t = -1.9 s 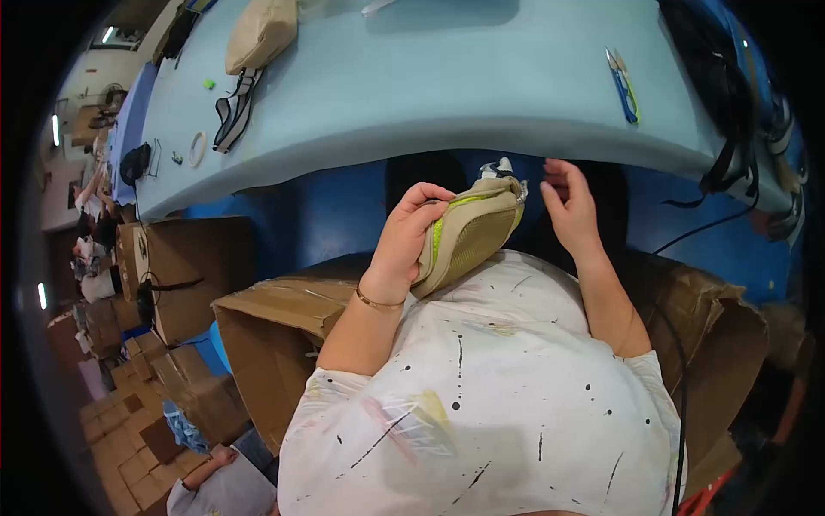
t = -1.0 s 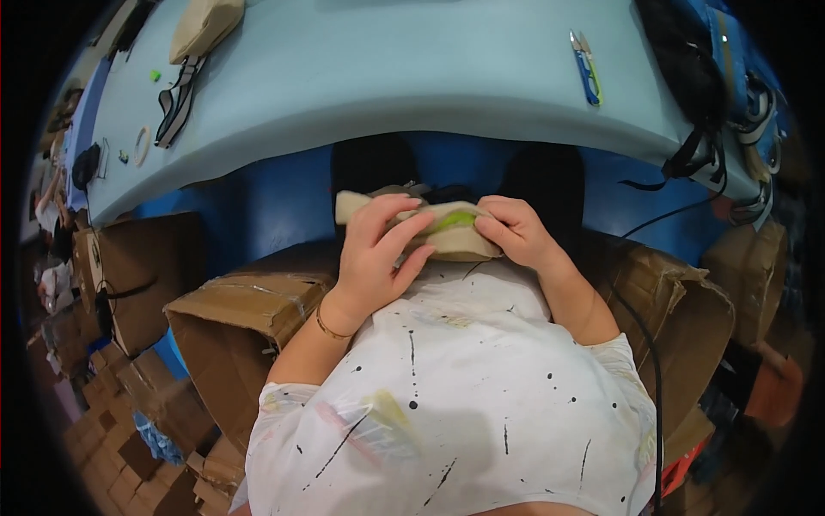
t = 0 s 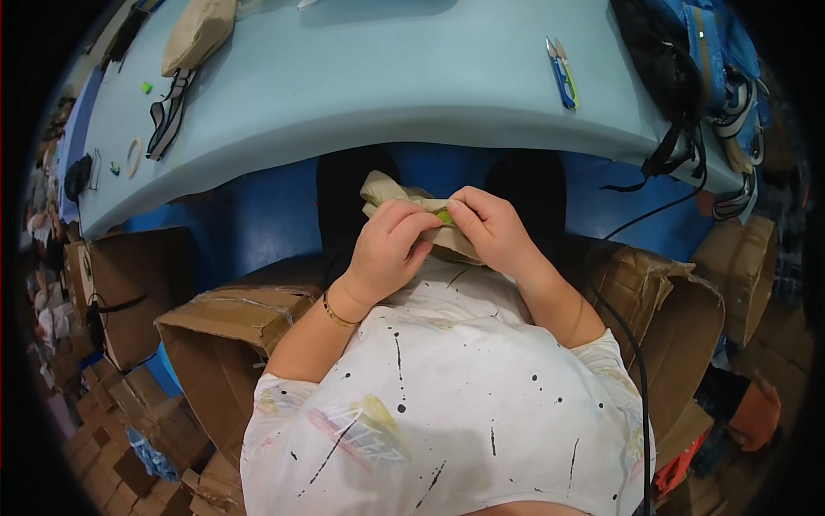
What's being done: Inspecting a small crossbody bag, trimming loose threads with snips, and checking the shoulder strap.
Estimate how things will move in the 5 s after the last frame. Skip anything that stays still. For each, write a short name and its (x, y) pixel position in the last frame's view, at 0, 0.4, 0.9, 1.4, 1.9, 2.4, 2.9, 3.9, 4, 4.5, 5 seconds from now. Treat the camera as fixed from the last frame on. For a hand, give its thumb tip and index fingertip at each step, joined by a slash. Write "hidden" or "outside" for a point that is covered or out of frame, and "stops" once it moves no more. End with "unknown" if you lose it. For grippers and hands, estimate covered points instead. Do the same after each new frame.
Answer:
beige crossbody bag with lime-green zipper: (432, 223) (426, 220) (402, 259) (420, 263) (383, 256) (392, 256) stops
blue and green thread snips: (562, 74) (562, 74) (562, 74) (563, 67) (516, 140) (452, 258) (447, 258) (453, 269) stops
left hand: (423, 239)/(433, 223) (400, 212)/(423, 184) (406, 241)/(413, 219) (429, 259)/(430, 235) (372, 255)/(370, 233) (381, 263)/(393, 254) (385, 267)/(390, 258) (395, 276)/(403, 274) stops
right hand: (450, 209)/(452, 207) (444, 174)/(426, 177) (415, 213)/(392, 205) (555, 63)/(566, 46) (520, 130)/(503, 123) (454, 277)/(433, 253) (452, 272)/(429, 254) (462, 281)/(439, 268) (460, 280)/(438, 271) (461, 272)/(451, 284) (460, 274)/(447, 281)

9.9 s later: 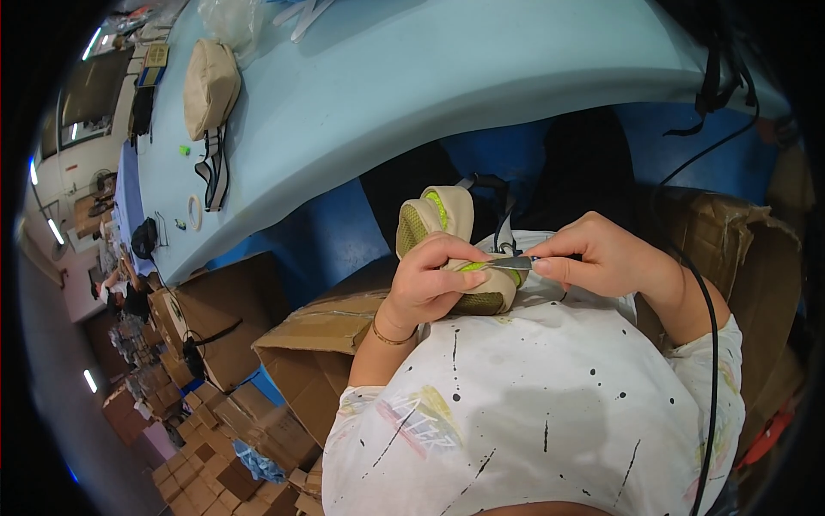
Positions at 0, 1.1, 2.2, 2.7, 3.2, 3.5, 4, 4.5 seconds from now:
beige crossbody bag with lime-green zipper: (459, 261) (462, 264) (464, 264) (463, 263) (466, 262) (465, 264) (459, 261) (433, 247)
blue and green thread snips: (531, 262) (532, 263) (534, 263) (536, 262) (535, 259) (536, 262) (533, 209) (520, 14)
left hand: (479, 279)/(487, 278) (483, 283)/(493, 282) (485, 281)/(494, 281) (486, 281)/(496, 281) (489, 280)/(497, 279) (487, 280)/(499, 280) (455, 262)/(459, 246) (417, 238)/(392, 213)
right hand: (542, 269)/(522, 263) (541, 268)/(536, 274) (541, 268)/(539, 274) (543, 265)/(544, 274) (544, 271)/(542, 271) (546, 271)/(544, 271) (540, 220)/(529, 205) (525, 28)/(522, 0)

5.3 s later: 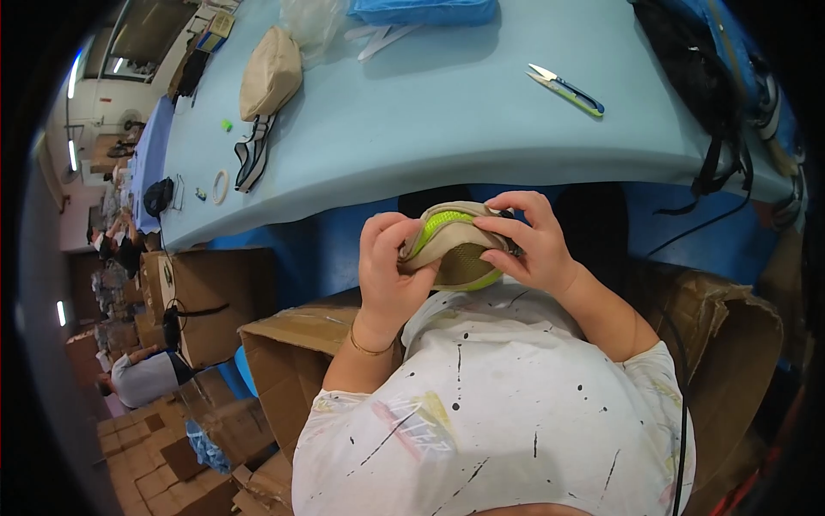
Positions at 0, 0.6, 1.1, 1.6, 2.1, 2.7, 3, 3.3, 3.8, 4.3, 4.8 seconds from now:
beige crossbody bag with lime-green zipper: (456, 246) (449, 248) (461, 242) (443, 247) (456, 237) (480, 235) (491, 227) (493, 225) (501, 235) (482, 244) (487, 249)
left hand: (437, 248)/(420, 223) (434, 257)/(405, 206) (441, 254)/(419, 222) (394, 241)/(400, 225) (395, 212)/(393, 201) (450, 198)/(449, 189) (455, 189)/(460, 185) (454, 190)/(459, 187) (470, 201)/(465, 196) (442, 233)/(446, 224) (446, 234)/(454, 226)
right hand: (487, 254)/(482, 221) (488, 250)/(489, 212) (506, 227)/(495, 200) (465, 243)/(468, 197) (467, 230)/(482, 190) (507, 223)/(507, 204) (526, 213)/(521, 206) (528, 207)/(525, 199) (532, 208)/(529, 207) (521, 261)/(508, 235) (521, 259)/(509, 235)

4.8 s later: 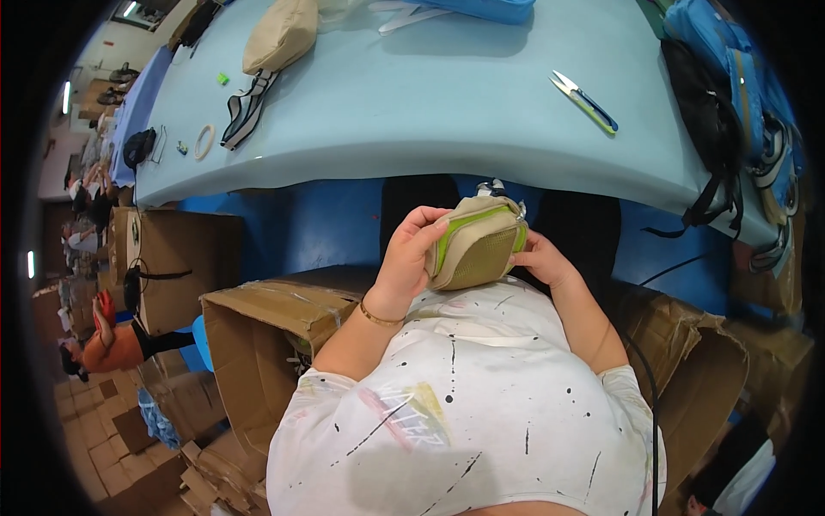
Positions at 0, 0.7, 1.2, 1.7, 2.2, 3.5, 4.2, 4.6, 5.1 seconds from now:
beige crossbody bag with lime-green zipper: (476, 243) (476, 246) (468, 255) (475, 275) (470, 277) (467, 287) (481, 275) (479, 268) (474, 269)
blue and green thread snips: (585, 103) (585, 103) (585, 103) (585, 103) (585, 103) (585, 103) (580, 100) (573, 109) (511, 269)
left hand: (441, 220)/(449, 213) (448, 231)/(445, 227) (453, 244)/(446, 225) (465, 266)/(449, 269) (467, 273)/(449, 266) (467, 269)/(473, 261) (472, 268)/(473, 263) (460, 253)/(465, 252) (463, 250)/(468, 243)
right hand: (506, 258)/(497, 233) (505, 263)/(494, 240) (498, 283)/(487, 264) (497, 270)/(491, 253) (489, 281)/(490, 252) (496, 272)/(499, 268) (567, 128)/(576, 103) (583, 120)/(583, 109) (513, 285)/(511, 252)

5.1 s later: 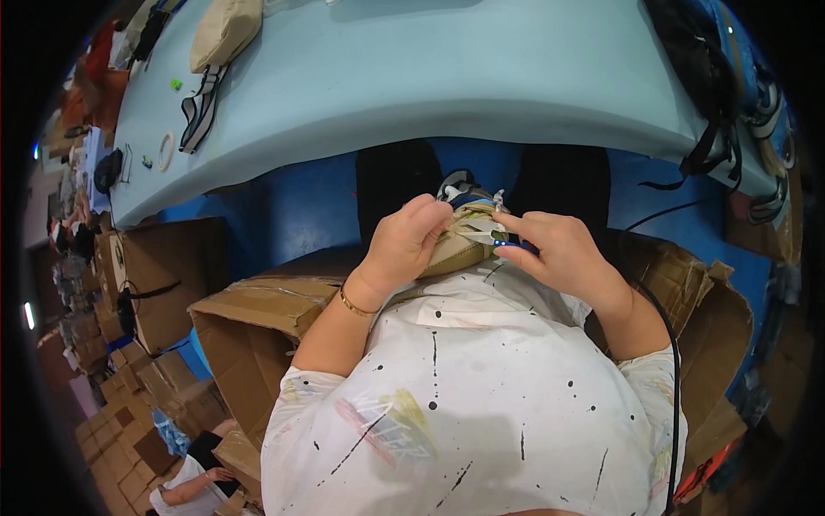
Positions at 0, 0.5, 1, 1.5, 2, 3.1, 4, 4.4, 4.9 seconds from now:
beige crossbody bag with lime-green zipper: (460, 241) (460, 243) (455, 238) (443, 233) (479, 210) (452, 210) (456, 216) (459, 221) (472, 214)
blue and green thread snips: (500, 237) (504, 235) (558, 49) (546, 14) stops
left hand: (445, 222)/(449, 213) (446, 228)/(449, 221) (396, 208)/(396, 206) (373, 191)/(373, 191) (388, 193)/(395, 181) (399, 188)/(400, 170) (383, 201)/(384, 191) (397, 209)/(400, 221) (403, 206)/(401, 194)
right hand: (504, 254)/(499, 218) (507, 248)/(501, 219) (550, 64)/(567, 30) (472, 205)/(487, 201) (524, 177)/(529, 186) (517, 170)/(505, 178) (536, 166)/(524, 165) (534, 165)/(522, 166) (549, 161)/(530, 164)

